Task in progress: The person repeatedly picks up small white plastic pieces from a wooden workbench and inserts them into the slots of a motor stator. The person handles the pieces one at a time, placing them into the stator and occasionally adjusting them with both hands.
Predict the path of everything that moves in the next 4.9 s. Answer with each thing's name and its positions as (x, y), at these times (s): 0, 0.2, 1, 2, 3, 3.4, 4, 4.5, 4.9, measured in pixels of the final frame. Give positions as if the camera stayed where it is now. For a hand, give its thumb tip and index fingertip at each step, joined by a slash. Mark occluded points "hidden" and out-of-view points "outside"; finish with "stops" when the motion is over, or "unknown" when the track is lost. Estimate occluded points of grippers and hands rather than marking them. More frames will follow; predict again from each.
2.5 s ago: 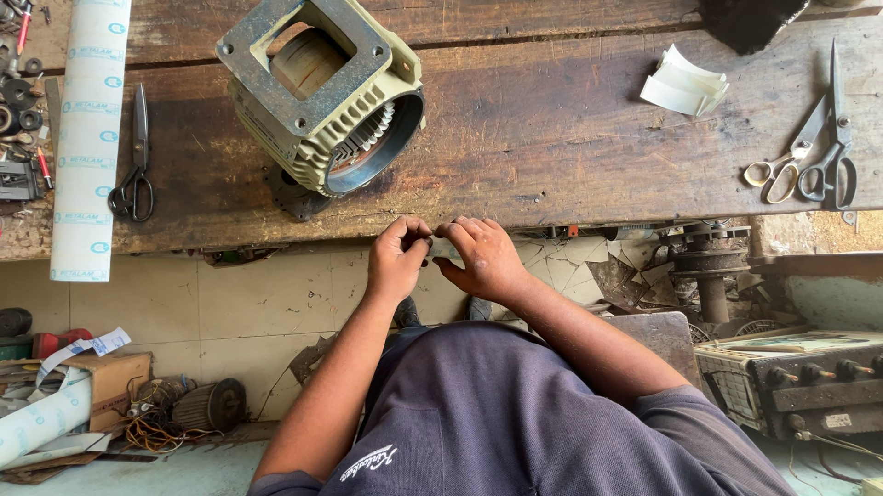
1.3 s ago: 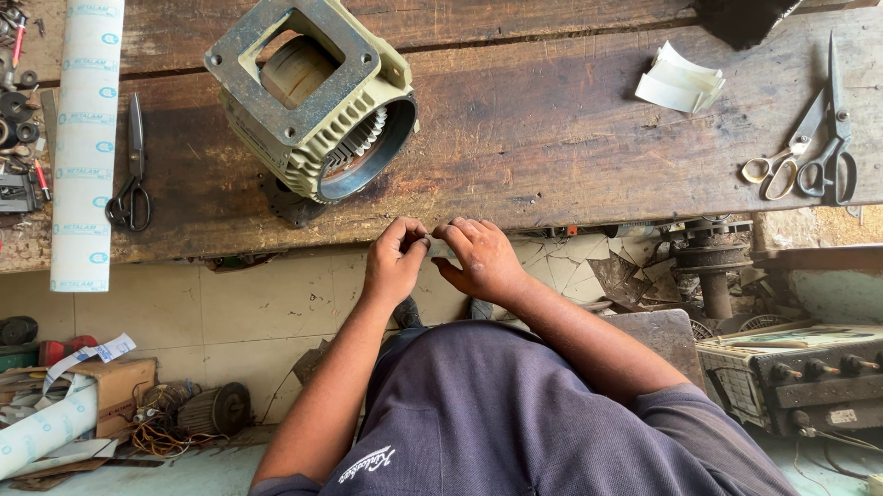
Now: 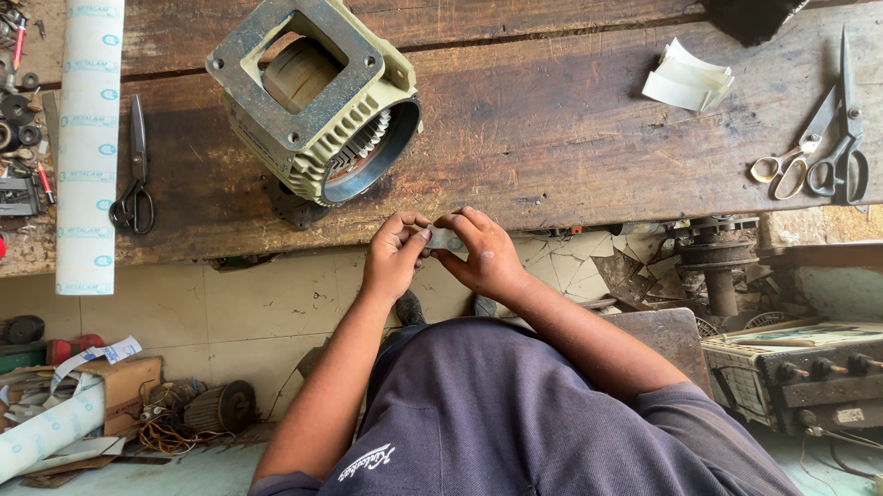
white plastic insulation strip: (443, 240) (442, 239) (439, 241) (436, 237) (395, 193) (382, 180) (391, 179) (394, 176) (381, 184)
left hand: (428, 233)/(428, 225) (425, 234)/(424, 224) (421, 236)/(425, 228) (424, 245)/(422, 230) (371, 239)/(368, 228) (369, 259)/(367, 249) (377, 259)/(377, 243) stops
right hand: (438, 253)/(441, 223) (436, 254)/(439, 222) (436, 255)/(437, 226) (431, 250)/(436, 232) (384, 195)/(392, 182) (371, 180)/(379, 170) (382, 178)/(385, 171) (384, 172)/(388, 162) (375, 191)/(381, 170)

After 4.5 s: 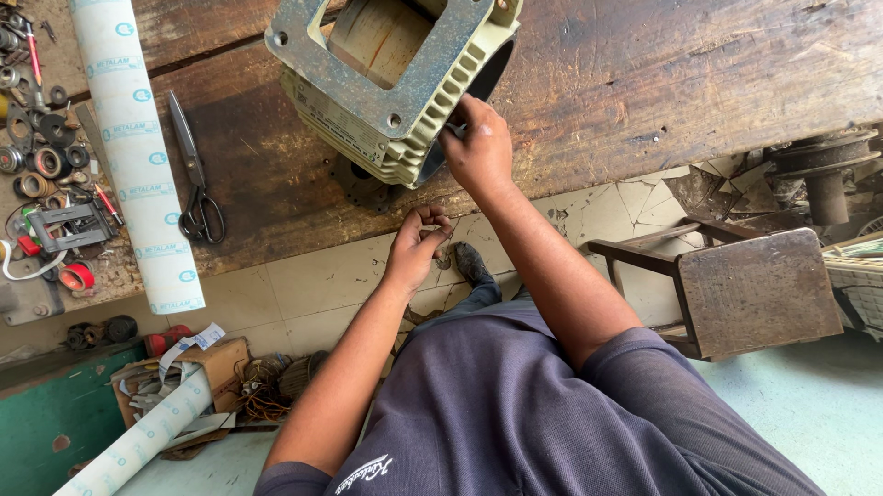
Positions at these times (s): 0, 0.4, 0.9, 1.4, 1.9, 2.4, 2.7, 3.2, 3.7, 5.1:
white plastic insulation strip: (455, 130) (445, 142) (441, 137) (434, 134) (435, 135) (425, 138) (420, 140) (400, 144) (392, 143) (392, 139)
left hand: (449, 227)/(445, 209) (445, 227)/(442, 210) (442, 228)/(437, 211) (442, 226)/(437, 208) (448, 221)/(444, 207) (454, 215)/(415, 164) (451, 219)/(409, 166) (436, 216)/(394, 165) (425, 214)/(380, 165) (429, 213)/(380, 167)
right hand: (443, 127)/(445, 114) (439, 151)/(443, 126) (436, 139)/(441, 134) (440, 150)/(449, 145) (443, 155)/(456, 148) (431, 167)/(444, 146) (441, 163)/(441, 153) (408, 152)/(413, 140) (399, 141)/(405, 135) (397, 141)/(405, 134)

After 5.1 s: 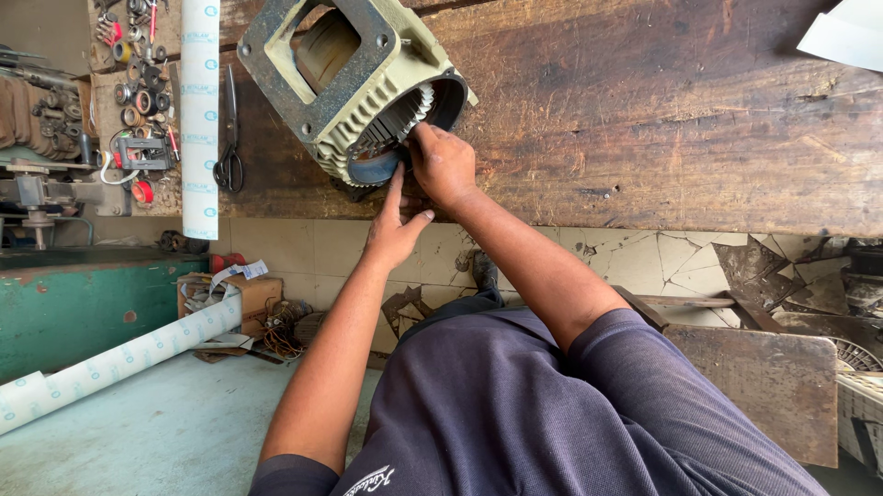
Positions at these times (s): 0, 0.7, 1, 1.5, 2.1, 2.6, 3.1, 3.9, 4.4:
left hand: (429, 213)/(396, 162) (430, 214)/(396, 163) (429, 215)/(395, 163) (423, 214)/(391, 165) (388, 207)/(391, 200) (399, 58)/(409, 58) (501, 148)/(521, 142) (371, 61)/(382, 62) (376, 256)/(379, 247)
right hand: (410, 142)/(418, 137) (409, 141)/(417, 135) (408, 141)/(417, 133) (405, 142)/(415, 134) (394, 207)/(385, 195) (316, 56)/(309, 31) (460, 79)/(463, 99) (331, 95)/(324, 79) (490, 178)/(500, 171)

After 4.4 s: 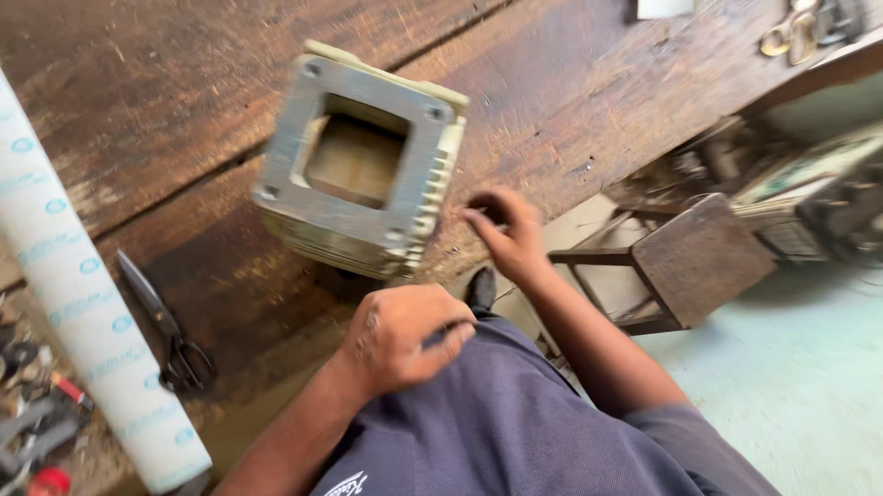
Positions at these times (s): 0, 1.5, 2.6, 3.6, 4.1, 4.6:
left hand: (469, 327)/(465, 317) (423, 292)/(376, 244) (415, 174)/(422, 161) (447, 210)/(447, 207) (434, 212)/(439, 214) (434, 211)/(440, 215)
right hand: (465, 213)/(469, 203) (365, 227)/(370, 218) (367, 146)/(377, 143) (435, 165)/(438, 188) (379, 196)/(387, 171) (382, 196)/(384, 175)

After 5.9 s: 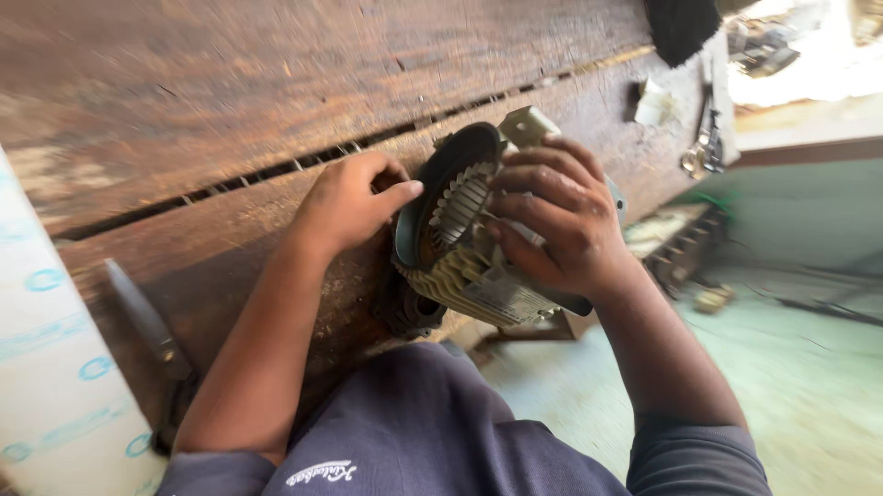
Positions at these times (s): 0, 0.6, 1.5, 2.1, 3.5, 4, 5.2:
white plastic insulation strip: hidden hidden hidden hidden (554, 147) (535, 249) (471, 327)
left hand: (414, 187)/(399, 182) (548, 391)/(536, 373) (388, 238)/(338, 218) (429, 298)/(422, 291) (506, 236)/(502, 229) (511, 237)/(509, 227) (451, 318)/(449, 314)
right hand: (492, 226)/(494, 203) (557, 237)/(566, 230) (408, 255)/(392, 220) (584, 115)/(597, 104) (573, 153)/(581, 149) (549, 264)/(560, 230) (485, 342)/(484, 323)

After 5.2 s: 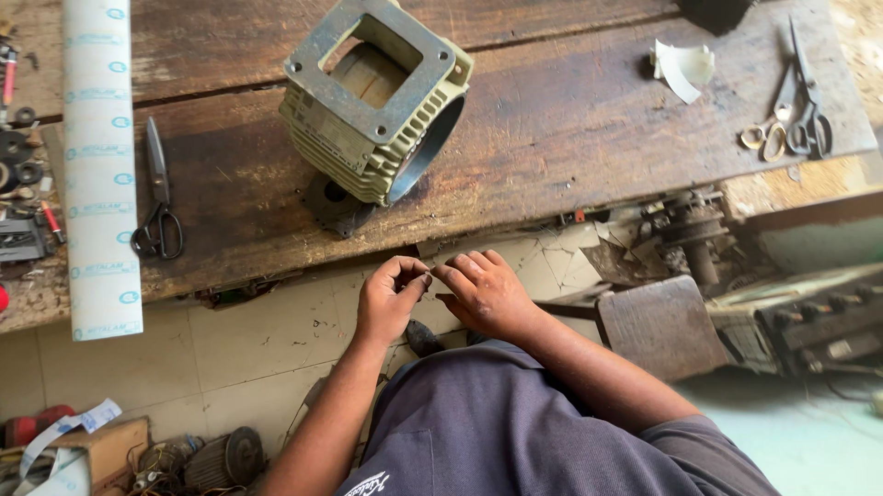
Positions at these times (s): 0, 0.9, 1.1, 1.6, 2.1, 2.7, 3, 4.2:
white plastic insulation strip: (437, 285) (459, 277) (469, 272) (475, 264) (481, 265) (490, 267) (492, 266) (484, 268)
left hand: (427, 277)/(425, 273) (449, 273)/(448, 267) (456, 277)/(458, 273) (457, 267)/(460, 265) (463, 266)/(464, 261) (469, 265)/(466, 259) (466, 263)/(464, 259) (463, 270)/(459, 260)
right hand: (445, 301)/(436, 270) (470, 290)/(462, 265) (484, 281)/(474, 260) (489, 280)/(480, 252) stops

